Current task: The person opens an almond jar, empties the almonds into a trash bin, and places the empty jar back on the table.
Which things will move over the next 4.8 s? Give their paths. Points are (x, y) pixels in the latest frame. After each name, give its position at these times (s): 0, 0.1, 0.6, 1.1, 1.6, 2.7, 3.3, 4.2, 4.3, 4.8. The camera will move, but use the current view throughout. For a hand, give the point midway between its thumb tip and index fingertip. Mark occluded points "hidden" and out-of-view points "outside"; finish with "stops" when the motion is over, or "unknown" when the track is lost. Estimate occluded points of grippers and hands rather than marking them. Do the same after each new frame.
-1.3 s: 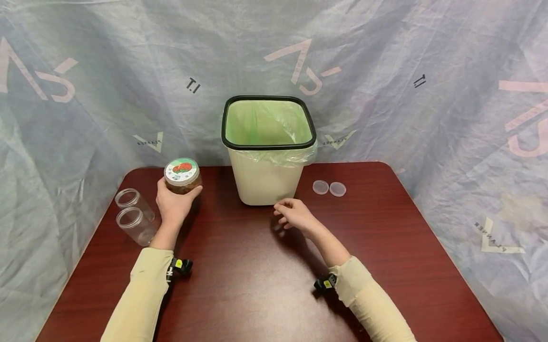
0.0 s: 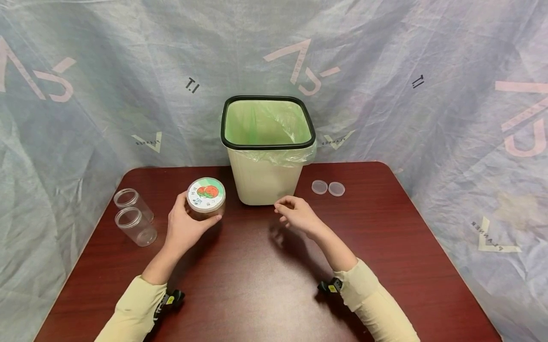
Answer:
clear plastic jar of almonds: (205, 206) (209, 208) (224, 212) (236, 215) (245, 215) (253, 217) stops
round jar lid with printed label and white underside: (206, 194) (210, 196) (226, 201) (240, 205) (251, 205) (265, 212) (273, 209) (272, 213) stops
left hand: (207, 204) (211, 205) (226, 209) (238, 213) (247, 214) (255, 219) (255, 219) (253, 223) stops
right hand: (276, 207) (276, 207) (276, 205) (272, 199) (269, 198) (262, 213) (269, 210) (266, 216) stops

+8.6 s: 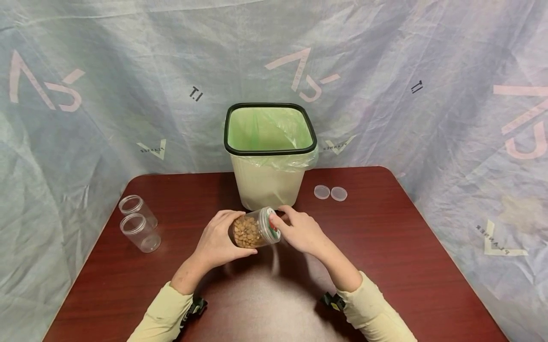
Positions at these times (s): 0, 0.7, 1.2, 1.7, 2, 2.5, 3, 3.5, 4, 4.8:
right hand: (273, 211) (267, 222) (268, 226) (265, 227) (271, 212) (270, 220) (267, 224) (267, 227) (266, 222) (269, 220)

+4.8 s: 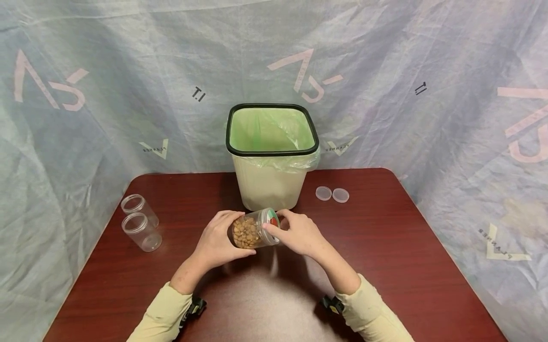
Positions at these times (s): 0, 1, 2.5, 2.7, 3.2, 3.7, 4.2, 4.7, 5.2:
round jar lid with printed label and white underside: (271, 226) (270, 228) (283, 228) (283, 228) (288, 225) (296, 221) (310, 217) (321, 215) (327, 212)
right hand: (270, 221) (267, 228) (279, 228) (280, 229) (289, 226) (296, 223) (311, 220) (323, 218) (329, 214)

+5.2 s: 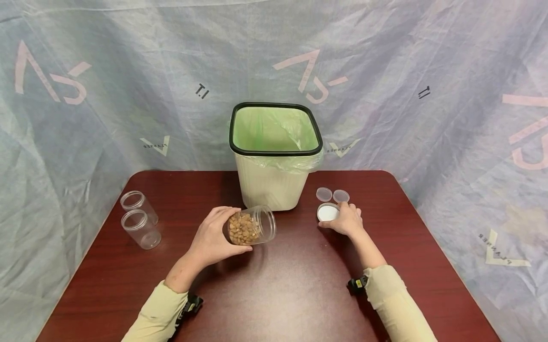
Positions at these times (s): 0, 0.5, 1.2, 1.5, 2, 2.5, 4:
right hand: (330, 215) (335, 214) (336, 214) (338, 212) (345, 192) (339, 164) (316, 123)

